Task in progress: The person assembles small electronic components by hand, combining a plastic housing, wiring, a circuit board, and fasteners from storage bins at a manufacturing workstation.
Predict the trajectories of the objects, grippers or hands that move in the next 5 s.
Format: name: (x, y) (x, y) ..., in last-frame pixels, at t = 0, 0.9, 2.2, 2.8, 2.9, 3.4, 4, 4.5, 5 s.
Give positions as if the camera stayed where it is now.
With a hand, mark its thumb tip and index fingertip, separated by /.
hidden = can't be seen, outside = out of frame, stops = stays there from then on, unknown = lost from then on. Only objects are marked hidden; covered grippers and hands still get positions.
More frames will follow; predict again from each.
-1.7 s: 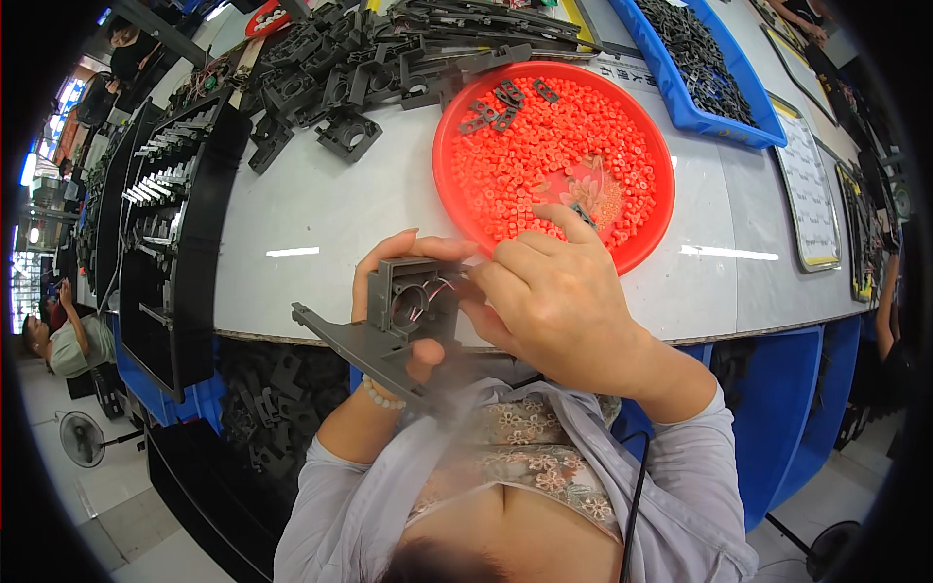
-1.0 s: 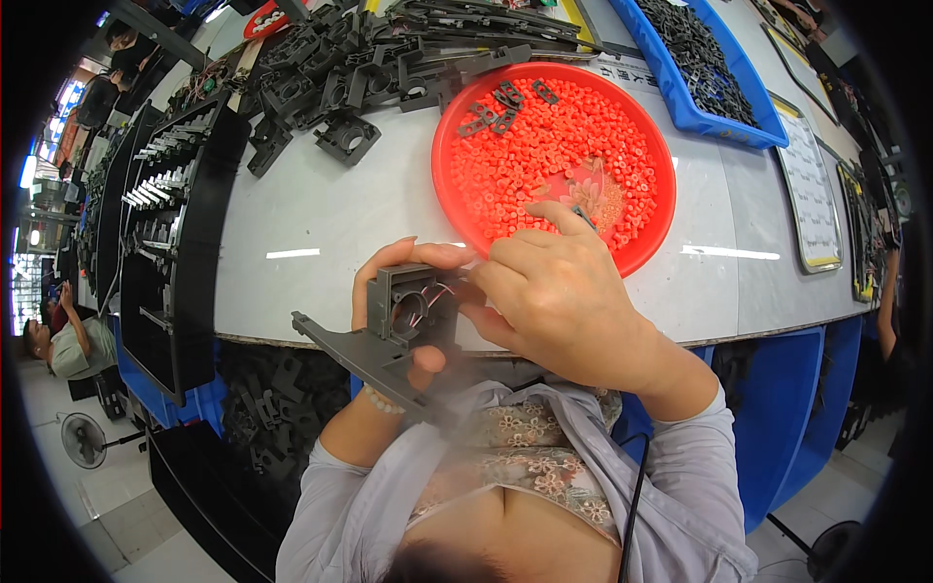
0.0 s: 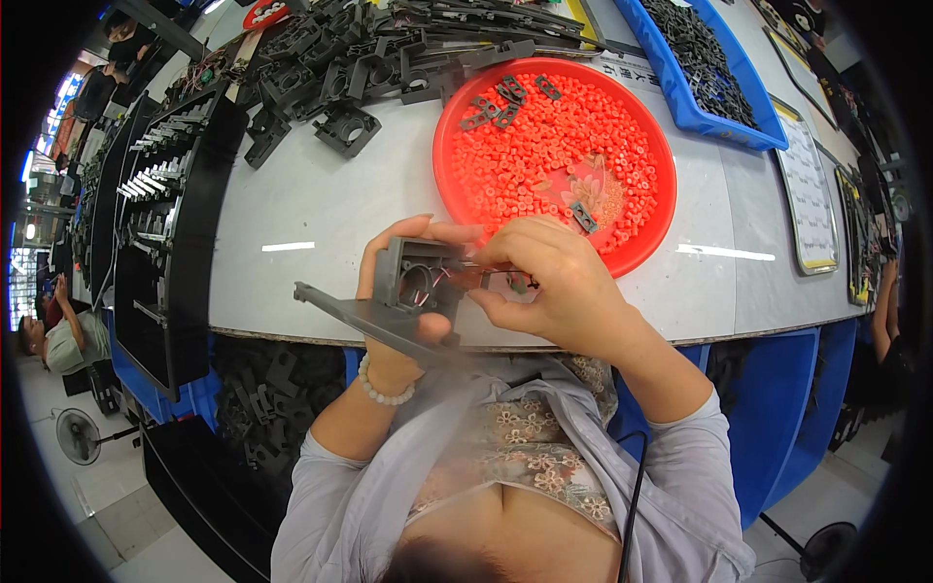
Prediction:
grey plastic housing with long arm, wires and green disc: (415, 291) (395, 269) (421, 276) (400, 260) (399, 259) (402, 263) (405, 275) (419, 277) (418, 283)
left hand: (442, 328)/(417, 212) (404, 301)/(414, 185) (398, 268)/(466, 222) (410, 237)/(431, 193) (416, 238)/(429, 192) (386, 233)/(400, 181) (405, 259)/(411, 190) (419, 254)/(411, 191) (416, 258)/(409, 209)
right hand: (489, 296)/(488, 262) (524, 336)/(492, 319) (455, 278)/(445, 256) (456, 297)/(449, 285) (452, 294)/(444, 284) (558, 251)/(557, 228) (519, 259)/(519, 266) (471, 312)/(476, 320) (460, 300)/(468, 314)

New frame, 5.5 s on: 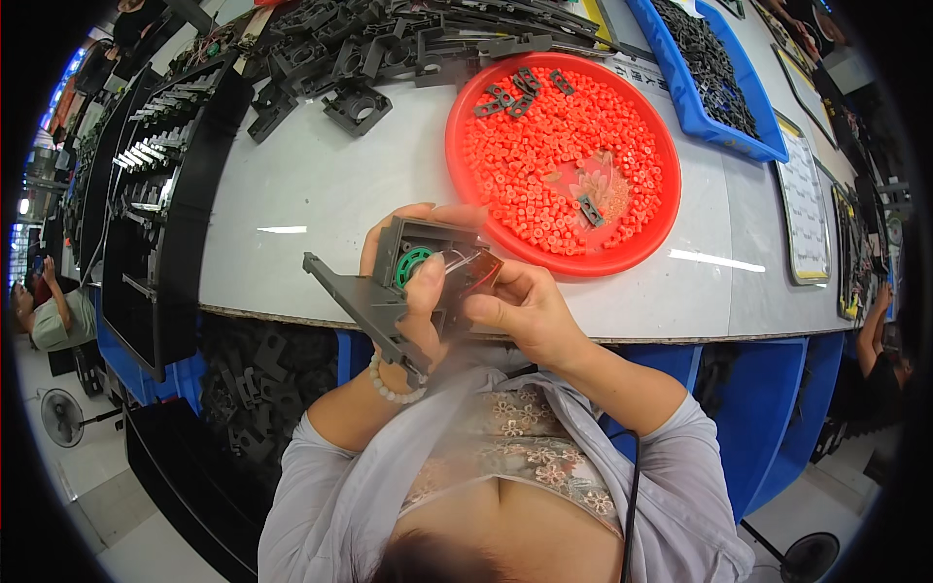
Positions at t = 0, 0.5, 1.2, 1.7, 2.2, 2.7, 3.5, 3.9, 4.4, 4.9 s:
grey plastic housing with long arm, wires and green disc: (423, 277) (419, 276) (413, 285) (414, 282) (416, 287) (414, 279) (429, 283) (434, 282) (439, 268) (445, 269)
left hand: (428, 258)/(427, 204) (419, 256)/(417, 203) (416, 273)/(416, 203) (416, 269)/(410, 205) (428, 270)/(415, 211) (417, 261)/(408, 206) (438, 270)/(424, 207) (443, 268)/(426, 207) (445, 251)/(438, 204) (454, 254)/(439, 202)
right hand: (469, 306)/(446, 274) (464, 301)/(440, 272) (478, 303)/(496, 251) (479, 294)/(488, 248) (474, 288)/(486, 249) (481, 286)/(489, 247) (489, 286)/(494, 246) (495, 282)/(503, 247) (499, 286)/(505, 247) (506, 282)/(513, 246)

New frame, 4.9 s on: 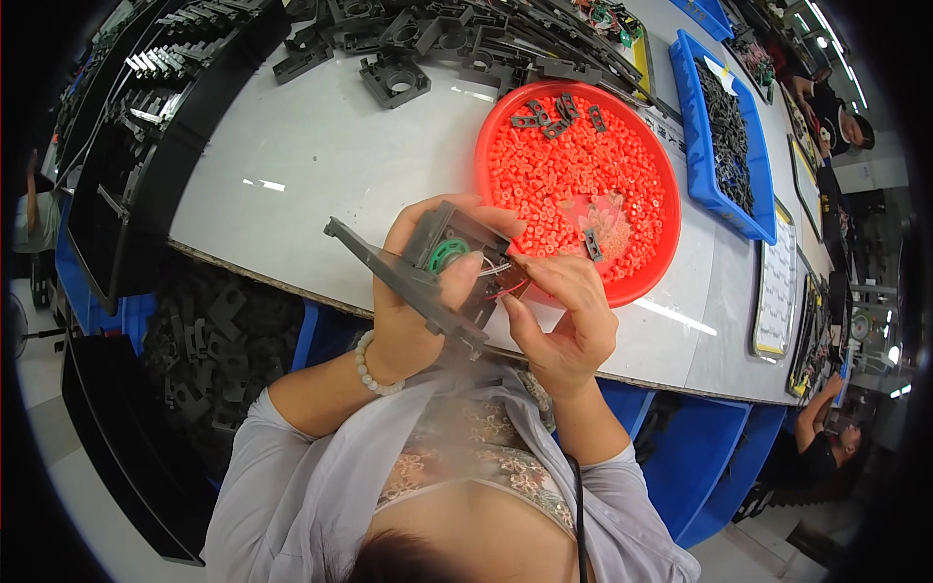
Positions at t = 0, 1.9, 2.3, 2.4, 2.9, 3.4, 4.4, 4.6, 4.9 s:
grey plastic housing with long arm, wires and green disc: (456, 267) (438, 287) (440, 278) (448, 276) (451, 285) (442, 282) (451, 274) (446, 269) (452, 266)
left hand: (474, 255)/(470, 199) (465, 279)/(453, 208) (457, 267)/(454, 202) (461, 266)/(457, 201) (472, 285)/(457, 209) (462, 276)/(450, 206) (470, 257)/(465, 199) stops
right hand: (507, 294)/(529, 262) (496, 298)/(523, 270) (498, 297)/(525, 266) (498, 298)/(528, 267) (496, 301)/(526, 267) (495, 307)/(524, 269) (495, 298)/(517, 260) (496, 301)/(501, 269) (502, 296)/(496, 265)

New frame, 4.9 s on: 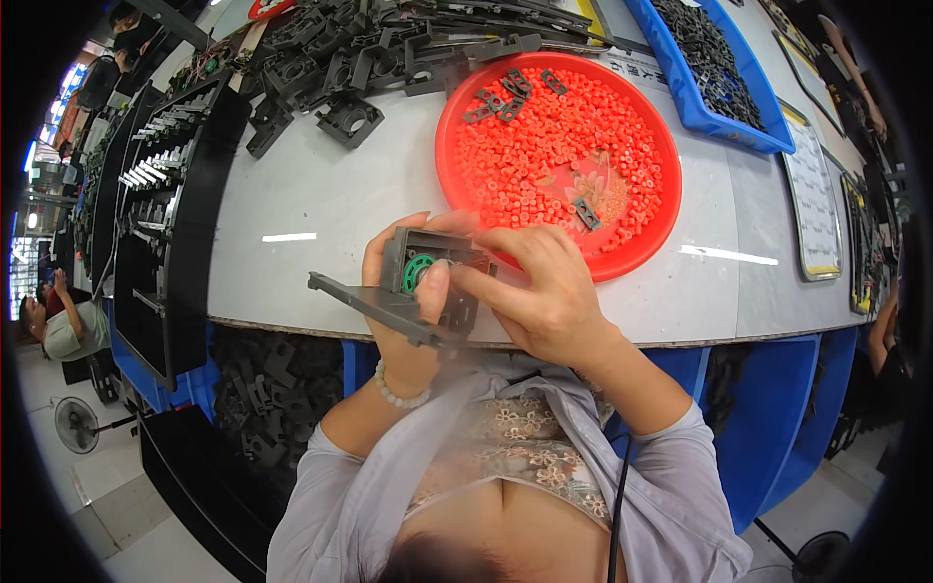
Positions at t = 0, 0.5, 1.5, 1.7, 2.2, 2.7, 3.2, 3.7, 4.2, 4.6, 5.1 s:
grey plastic housing with long arm, wires and green disc: (430, 283) (413, 274) (418, 271) (415, 271) (424, 278) (388, 260) (347, 263) (335, 265) (329, 274) (332, 278) (346, 263)
bunch of grey plastic covers: hidden hidden hidden hidden hidden hidden hidden (688, 363) (696, 370) (709, 367) (710, 362)
left hand: (435, 265)/(420, 214) (400, 250)/(400, 205) (422, 252)/(416, 217) (420, 254)/(413, 217) (426, 261)/(422, 224) (382, 241)/(391, 203) (335, 249)/(352, 207) (326, 252)/(342, 209) (320, 258)/(335, 217) (321, 261)/(336, 219) (333, 246)/(347, 208)
right hand: (493, 295)/(474, 269) (540, 268)/(531, 234) (556, 77)/(547, 42) (549, 72)/(539, 44) (700, 79)/(697, 66) (779, 379)/(774, 380) (669, 385)/(678, 392) (688, 375)/(682, 377) (713, 371)/(700, 368) (731, 356)/(718, 349) (723, 367)/(720, 357)

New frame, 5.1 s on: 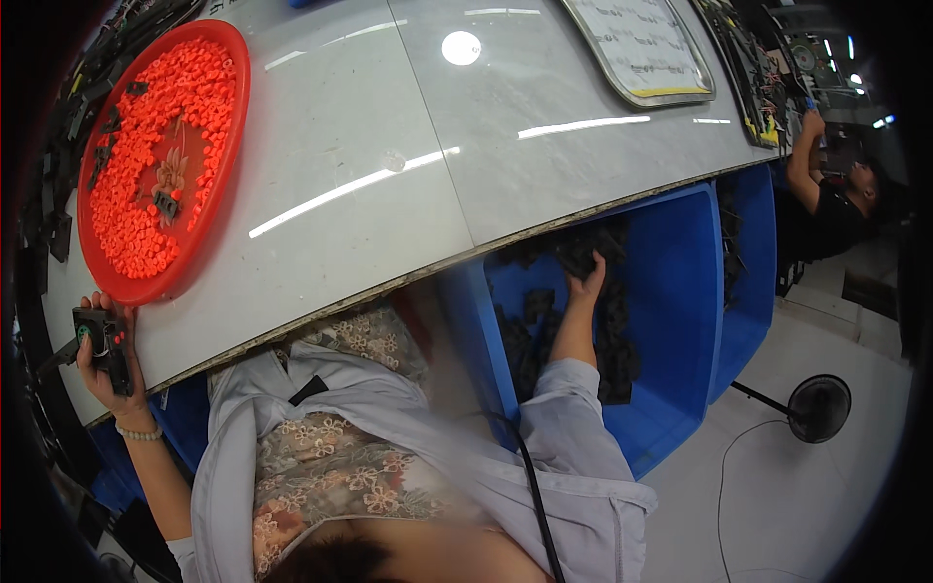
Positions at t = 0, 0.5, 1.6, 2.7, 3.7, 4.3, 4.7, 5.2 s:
grey plastic housing with long arm, wires and green disc: (102, 345) (113, 331) (219, 307) (244, 303) (142, 373) (130, 356) stops
bunch of grey plastic covers: (579, 251) (583, 137) (363, 52) stops
bunch of grey plastic covers: hidden hidden hidden (622, 295) (499, 17) (461, 12) stops
grey plastic cover: hidden hidden hidden hidden outside (346, 201) (343, 201) (304, 211)
left hand: (84, 342)/(87, 299) (98, 324)/(100, 279) (211, 305)/(213, 224) (241, 292)/(250, 226) (135, 370)/(130, 322) (119, 349)/(121, 304) stops
right hand: (597, 252)/(591, 241) (627, 164)/(588, 116) (621, 311)/(589, 308) (626, 307)/(622, 287) outside (402, 193)/(327, 148) (403, 193)/(328, 136) (291, 202)/(305, 136)

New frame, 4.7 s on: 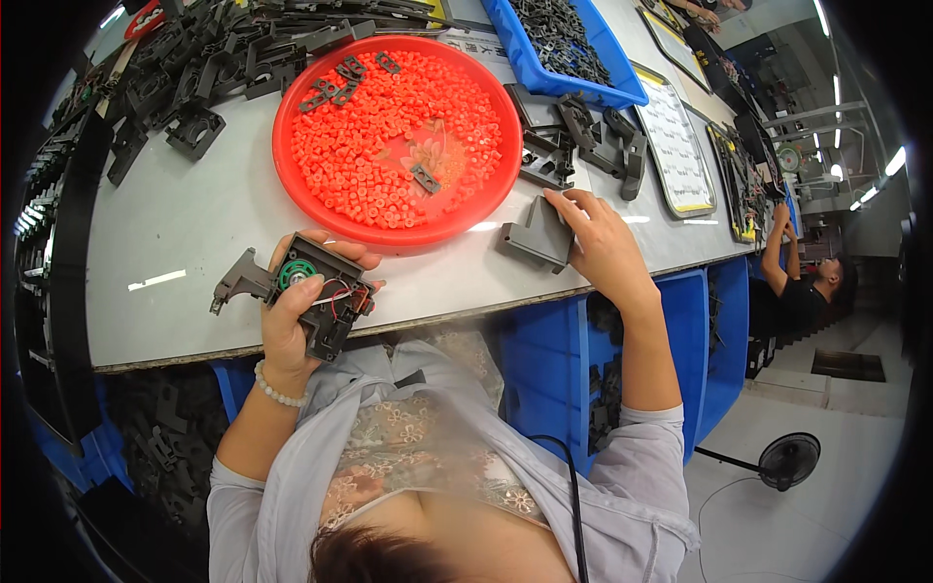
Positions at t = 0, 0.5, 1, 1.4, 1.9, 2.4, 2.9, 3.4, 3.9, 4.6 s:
grey plastic housing with long arm, wires and green disc: (318, 291) (323, 288) (317, 288) (309, 291) (308, 294) (318, 296) (303, 303) (292, 297) (287, 294) (271, 277)
grey plastic cover: (539, 236) (525, 234) (545, 232) (377, 287) (363, 299) (359, 303) (323, 299) (312, 297) (302, 296) (291, 280)
left hand: (312, 278)/(325, 237) (319, 278)/(329, 233) (317, 271)/(323, 228) (266, 349)/(325, 220) (260, 363)/(335, 222) (278, 366)/(335, 224) (246, 345)/(323, 225) (199, 331)/(303, 226) (201, 299)/(297, 225) (218, 298)/(277, 199)
right hand: (576, 242)/(551, 195) (521, 225)/(540, 189) (535, 243)/(555, 188) (386, 323)/(370, 238) (374, 331)/(348, 251) (369, 327)/(340, 251) (363, 372)/(362, 233) (356, 371)/(363, 251) (344, 367)/(357, 250) (311, 321)/(307, 271)

